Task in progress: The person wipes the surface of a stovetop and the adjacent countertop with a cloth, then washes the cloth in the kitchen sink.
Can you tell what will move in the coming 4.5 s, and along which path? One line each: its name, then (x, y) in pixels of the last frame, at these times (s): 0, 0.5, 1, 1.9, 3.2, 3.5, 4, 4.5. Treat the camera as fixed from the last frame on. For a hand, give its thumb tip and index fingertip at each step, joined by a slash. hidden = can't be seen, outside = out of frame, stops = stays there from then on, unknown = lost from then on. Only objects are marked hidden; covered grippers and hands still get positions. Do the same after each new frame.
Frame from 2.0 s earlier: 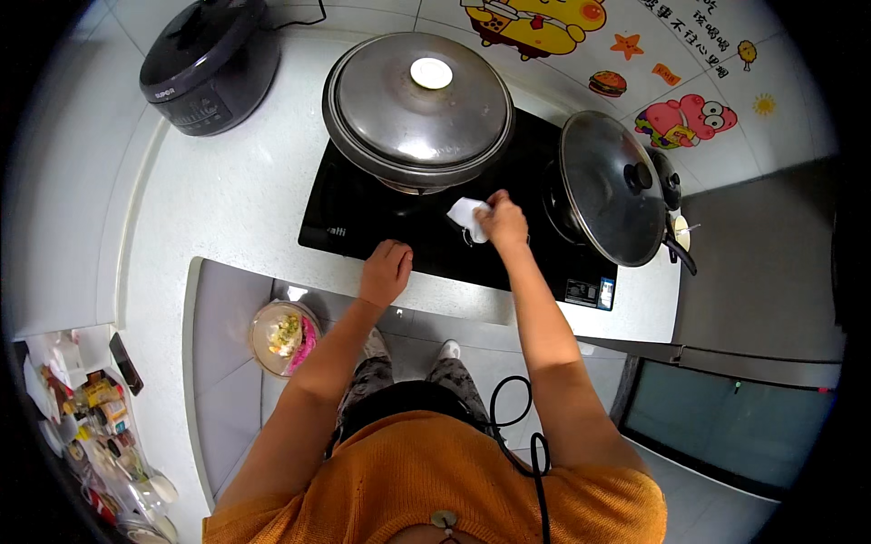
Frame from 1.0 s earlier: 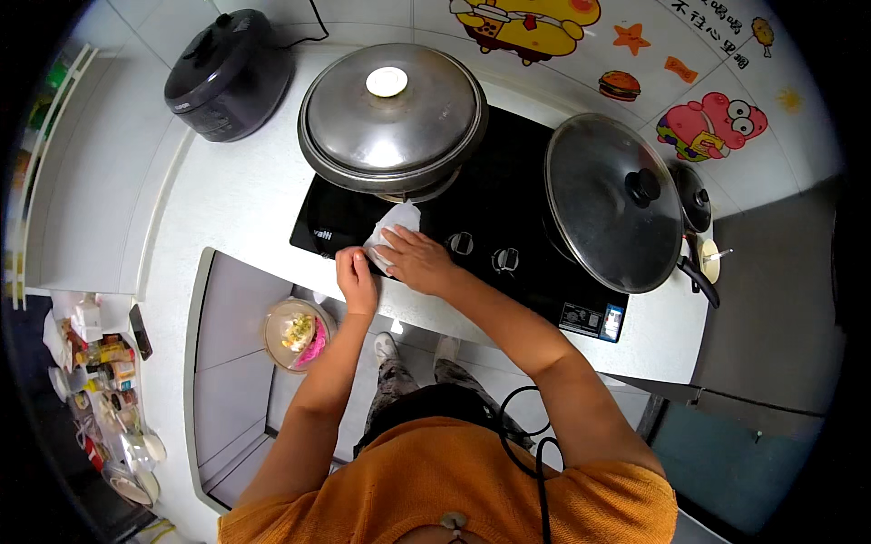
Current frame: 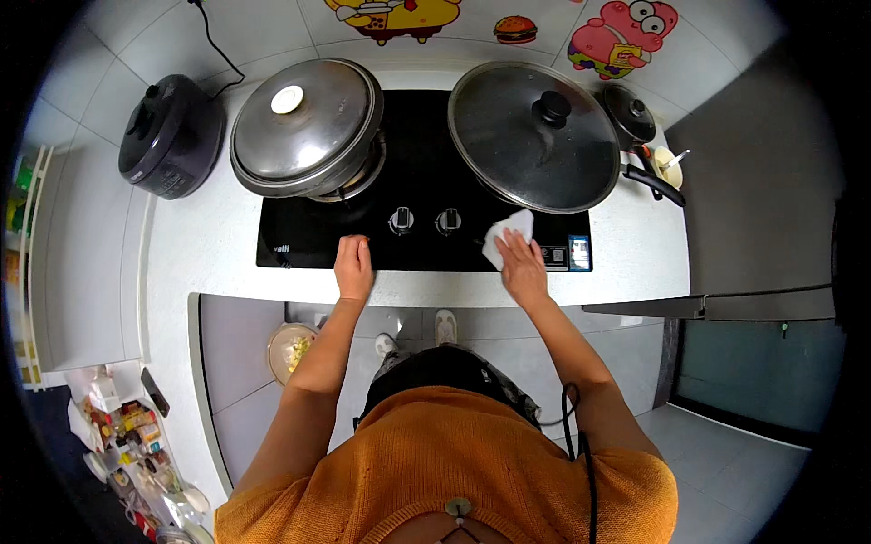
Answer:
white cloth: (508, 235) (471, 200) (480, 207) (489, 234) (496, 229) (421, 186) (392, 177) (391, 179)
right hand: (508, 261)/(499, 239) (475, 222)/(462, 202) (491, 223)/(478, 203) (488, 267)/(473, 240) (510, 254)/(495, 229) (426, 200)/(409, 191) (383, 193)/(384, 170) (381, 200)/(377, 182)

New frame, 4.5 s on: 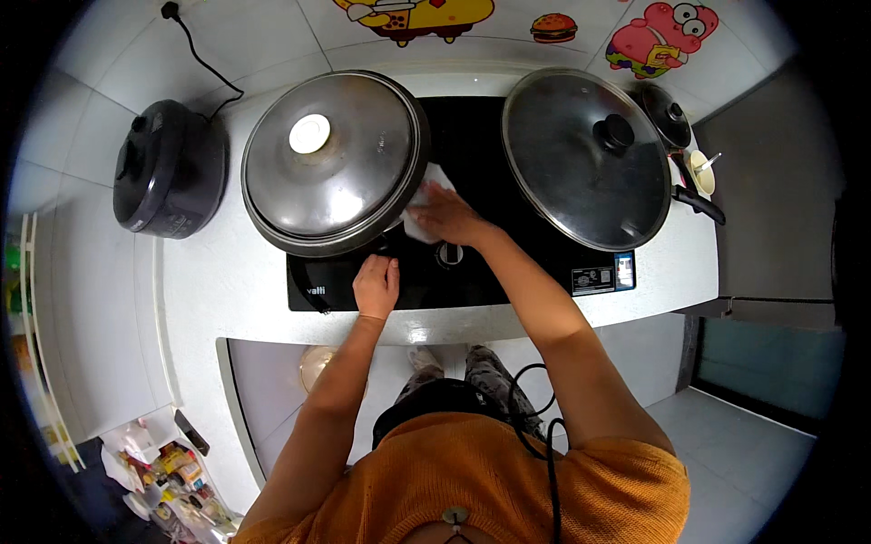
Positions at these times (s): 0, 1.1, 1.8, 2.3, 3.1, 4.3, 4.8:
white cloth: (427, 200) (479, 187) (452, 113) (422, 114) (436, 189) (423, 117) (448, 180)
right hand: (419, 225)/(412, 203) (472, 203)/(472, 181) (439, 121)/(453, 102) (407, 142)/(401, 119) (437, 221)/(424, 197) (418, 139)/(413, 120) (461, 210)/(436, 192)

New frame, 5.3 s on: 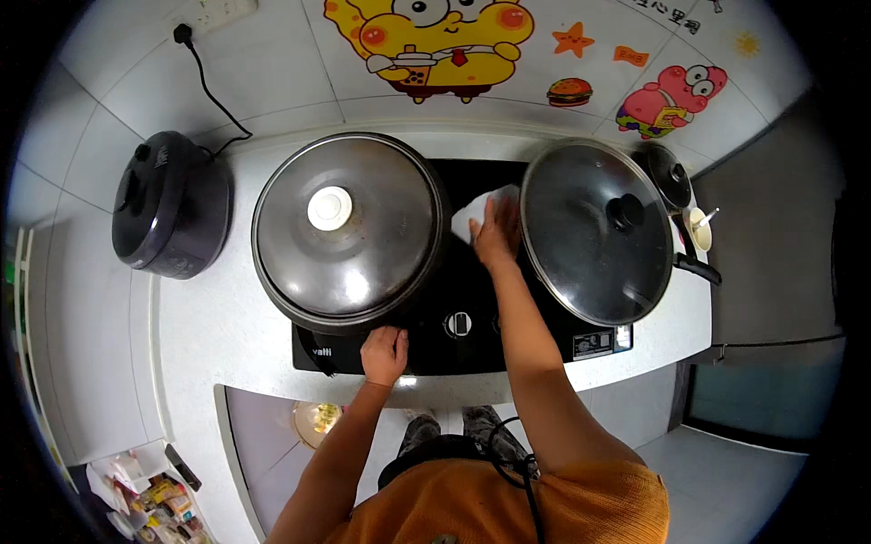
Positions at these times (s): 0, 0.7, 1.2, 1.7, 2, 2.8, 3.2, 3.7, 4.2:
white cloth: (480, 214) (474, 169) (500, 218) (525, 268) (537, 318) (420, 176) (438, 206) (416, 299) (498, 222)
left hand: (404, 332)/(399, 335) (403, 337)/(400, 342) (405, 328)/(402, 331) (403, 320)/(400, 323) (404, 322)/(399, 325) (404, 328)/(405, 332) (404, 319)/(405, 323) (390, 319)/(389, 323) (396, 325)/(394, 329)
right hand: (471, 221)/(492, 200) (472, 171)/(487, 153) (493, 228)/(508, 205) (526, 291)/(518, 266) (545, 344)/(531, 319) (422, 203)/(413, 183) (444, 236)/(429, 214) (446, 310)/(426, 305) (497, 258)/(487, 222)

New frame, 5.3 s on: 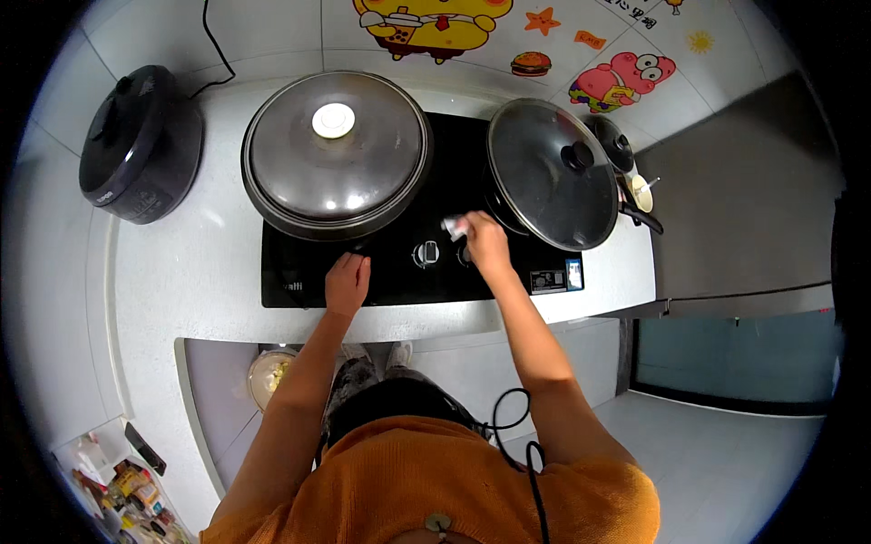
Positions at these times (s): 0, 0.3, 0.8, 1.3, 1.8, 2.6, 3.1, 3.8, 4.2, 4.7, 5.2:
white cloth: (455, 227) (454, 165) (483, 252) (402, 288) (506, 271) (509, 242) (475, 197) (440, 268) (455, 229) (393, 230) (392, 303)
left hand: (366, 260)/(361, 267) (360, 264)/(355, 272) (356, 256)/(350, 262) (359, 256)/(354, 259) (364, 260)/(359, 263) (365, 261)/(361, 266) (365, 266)/(361, 269) (367, 261)/(360, 269) (367, 259)/(362, 266) (363, 259)/(360, 264) (342, 309)/(344, 313)
right hand: (472, 227)/(465, 224) (456, 198)/(443, 172) (492, 284)/(473, 261) (419, 298)/(404, 282) (517, 285)/(518, 273) (509, 256)/(511, 248) (470, 213)/(472, 202) (448, 288)/(441, 278) (470, 251)/(464, 236) (404, 234)/(402, 227) (410, 304)/(403, 299)

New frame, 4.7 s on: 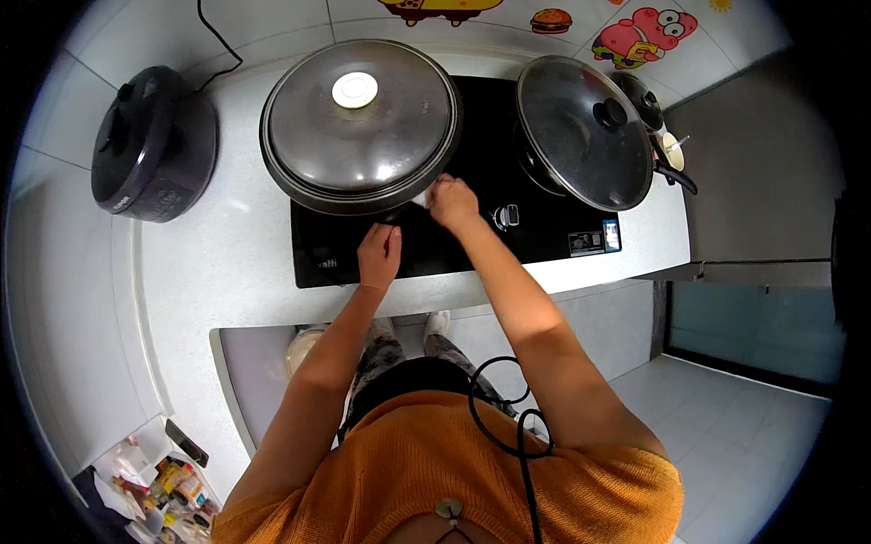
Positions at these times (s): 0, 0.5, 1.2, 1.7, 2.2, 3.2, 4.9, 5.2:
white cloth: (425, 197) (429, 272) (410, 263) (471, 246) (359, 292) (414, 284) (427, 227) (413, 265)
left hand: (396, 230)/(394, 235) (378, 283)/(381, 286) (360, 297)/(365, 302) (323, 284)/(319, 266) (309, 276)/(312, 269) (340, 224)/(337, 215) (323, 207)/(320, 205) (299, 246)/(297, 238)
right hand: (436, 201)/(433, 194) (448, 271)/(440, 267) (428, 287)/(415, 269) (482, 268)/(471, 252) (385, 304)/(368, 303) (430, 295)/(416, 293) (445, 245)/(432, 231) (435, 281)/(422, 272)

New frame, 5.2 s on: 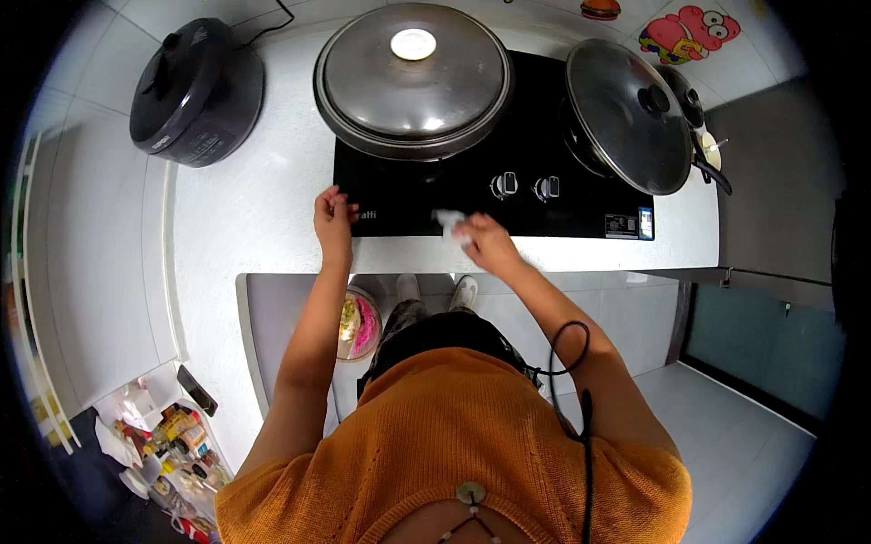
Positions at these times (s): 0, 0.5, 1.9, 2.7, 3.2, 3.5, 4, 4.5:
white cloth: (452, 226) (407, 242) (424, 276) (382, 370) (357, 394) (351, 412) (359, 446) (359, 434)
left hand: (339, 195)/(338, 188) (335, 225)/(335, 216) (359, 368)/(360, 360) (361, 466)/(359, 461) (401, 511)/(400, 511) (416, 505)/(415, 506) (412, 503)/(412, 504) (408, 486)/(409, 486)
right hand: (472, 244)/(460, 234) (418, 266)/(405, 253) (436, 263)/(427, 265) (387, 366)/(379, 369) (359, 390)/(352, 393) (351, 409)/(347, 413) (357, 443)/(354, 446) (355, 433)/(351, 435)

